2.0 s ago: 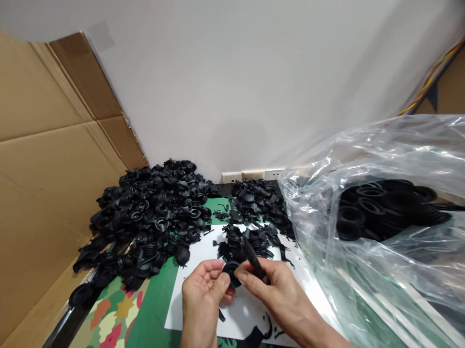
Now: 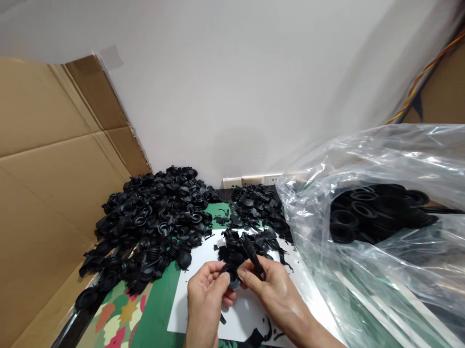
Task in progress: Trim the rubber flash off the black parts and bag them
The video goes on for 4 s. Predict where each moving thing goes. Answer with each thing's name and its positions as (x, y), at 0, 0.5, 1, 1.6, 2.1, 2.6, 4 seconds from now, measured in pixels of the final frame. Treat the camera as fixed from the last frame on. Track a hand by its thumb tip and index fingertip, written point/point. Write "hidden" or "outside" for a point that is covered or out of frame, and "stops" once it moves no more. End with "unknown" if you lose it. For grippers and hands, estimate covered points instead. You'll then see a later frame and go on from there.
black ribbed rubber boot: (232, 276) (240, 270) (222, 273) (182, 269) (190, 291) (229, 281) (215, 273)
black-handled trimming snips: (254, 258) (258, 259) (261, 256) (259, 259) (259, 261) (249, 267) (259, 261)
left hand: (232, 269)/(229, 269) (240, 273)/(236, 258) (227, 277)/(219, 260) (184, 277)/(184, 259) (189, 298)/(201, 284) (233, 289)/(231, 270) (213, 265)/(220, 270)
right hand: (239, 268)/(241, 280) (245, 263)/(247, 274) (244, 263)/(239, 265) (246, 269)/(241, 274) (244, 268)/(240, 274) (233, 273)/(239, 297) (239, 265)/(242, 279)

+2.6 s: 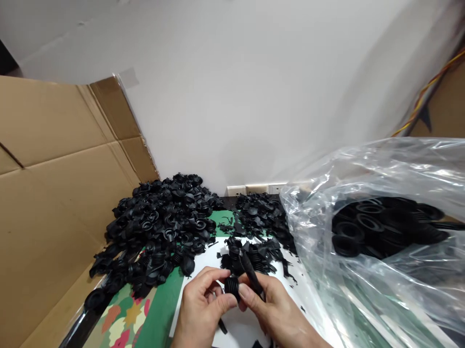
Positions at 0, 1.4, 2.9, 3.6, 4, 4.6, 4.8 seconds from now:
black ribbed rubber boot: (232, 287) (218, 278) (231, 288) (231, 290) (230, 291) (228, 297) (226, 298)
black-handled trimming snips: (251, 275) (262, 269) (253, 278) (254, 269) (253, 269) (249, 274) (268, 254)
left hand: (235, 295)/(234, 277) (216, 270)/(223, 277) (236, 303)/(235, 275) (232, 297)/(229, 279) (230, 297)/(228, 286) (226, 296)/(229, 298) (224, 296)/(228, 299)
right hand: (235, 279)/(241, 304) (242, 272)/(244, 286) (237, 287)/(238, 298) (235, 276)/(251, 299) (235, 275)/(252, 300) (232, 280)/(245, 298) (253, 262)/(249, 269)

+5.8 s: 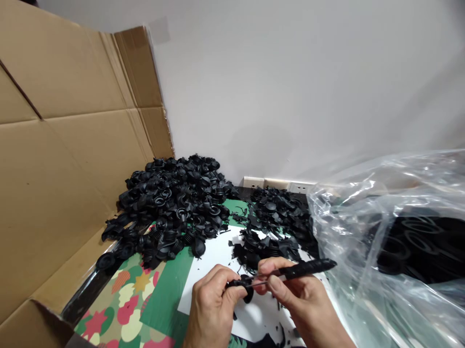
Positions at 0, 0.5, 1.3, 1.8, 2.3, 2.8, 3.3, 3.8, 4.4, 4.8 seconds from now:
black-handled trimming snips: (294, 272) (295, 277) (315, 257) (307, 278) (307, 296) (326, 270) (303, 280) (300, 288) (291, 330) (302, 326)
left hand: (237, 284)/(245, 293) (238, 286)/(246, 295) (242, 290)/(252, 284) (241, 288)/(243, 286) (241, 287)/(243, 289) (245, 294)/(249, 295) (244, 291)/(250, 296) (245, 294)/(248, 297) (244, 293)/(246, 297) (248, 291)/(247, 296)
right hand: (265, 273)/(264, 271) (262, 280)/(260, 278) (289, 256)/(279, 256) (272, 280)/(268, 278) (267, 290)/(260, 295) (287, 263)/(282, 262) (270, 284)/(265, 282) (267, 288)/(260, 288) (258, 310)/(247, 310) (264, 310)/(255, 308)

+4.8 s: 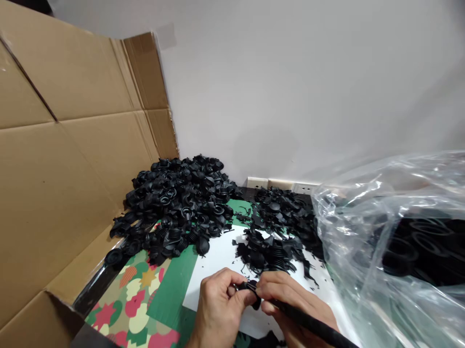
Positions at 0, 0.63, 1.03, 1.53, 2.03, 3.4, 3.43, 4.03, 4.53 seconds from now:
black ribbed rubber boot: (250, 292) (251, 292) (251, 292) (257, 301) (252, 290) (248, 272) (248, 272) (245, 271) (242, 271)
black-handled trimming snips: (305, 321) (318, 266) (302, 280) (322, 301) (312, 270) (284, 262) (284, 262) (283, 259) (280, 258)
left hand: (252, 288)/(251, 292) (249, 291)/(250, 293) (250, 291)/(251, 297) (253, 297)/(253, 300) (252, 291)/(251, 293) (249, 286)/(256, 261) (248, 285)/(257, 264) (250, 270)/(246, 260) (246, 262)/(245, 268)
right hand: (268, 305)/(258, 302) (284, 266)/(279, 263) (271, 282)/(264, 280) (287, 278)/(276, 276) (281, 273)/(272, 270) (255, 265)/(258, 278) (254, 266)/(258, 279) (257, 266)/(258, 277) (254, 262)/(258, 283)

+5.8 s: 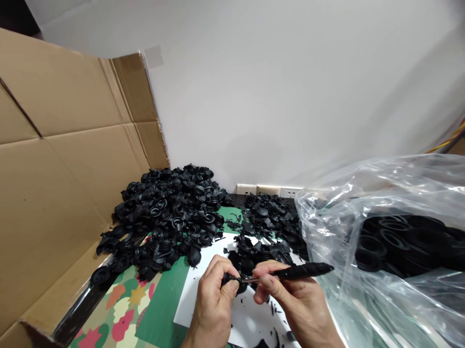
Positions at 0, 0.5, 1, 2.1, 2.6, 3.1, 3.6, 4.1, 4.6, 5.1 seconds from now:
black ribbed rubber boot: (235, 283) (233, 288) (229, 284) (235, 286) (237, 289) (237, 294) (238, 291) (233, 286) (233, 284) (234, 280)
black-handled trimming snips: (292, 273) (321, 280) (301, 269) (287, 280) (287, 281) (293, 307) (301, 267) (293, 270) (283, 287) (271, 265)
left hand: (234, 278)/(241, 284) (235, 281)/(239, 287) (231, 276)/(234, 280) (238, 287)/(244, 280) (238, 292)/(246, 283) (247, 294)/(248, 290) (241, 300)/(247, 284) (237, 294)/(242, 278) (236, 295)/(240, 275) (237, 292)/(233, 270)
right hand: (260, 270)/(255, 275) (275, 263)/(271, 262) (269, 267)/(263, 265) (257, 280)/(251, 278) (255, 280)/(251, 277) (250, 296)/(244, 303) (268, 265)/(264, 263) (266, 273)/(261, 277) (259, 276)/(259, 289) (258, 269)/(255, 279)

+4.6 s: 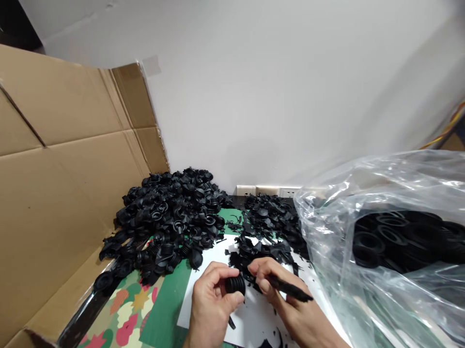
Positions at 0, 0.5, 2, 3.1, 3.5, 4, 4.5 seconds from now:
black ribbed rubber boot: (235, 285) (235, 281) (239, 285) (237, 280) (230, 280) (225, 269) (268, 265)
black-handled trimming snips: (283, 286) (272, 265) (257, 267) (255, 267) (265, 262) (278, 251) (300, 261)
left hand: (238, 296)/(241, 276) (239, 293)/(235, 271) (240, 287)/(237, 278) (239, 295)/(235, 267) (232, 291)/(233, 272) (233, 274)/(229, 261) (265, 271)/(271, 255)
right hand: (259, 276)/(261, 289) (258, 269)/(256, 279) (243, 276)/(250, 290) (242, 277)/(246, 293) (249, 267)/(247, 275) (270, 250)/(256, 259) (285, 260)/(274, 264)

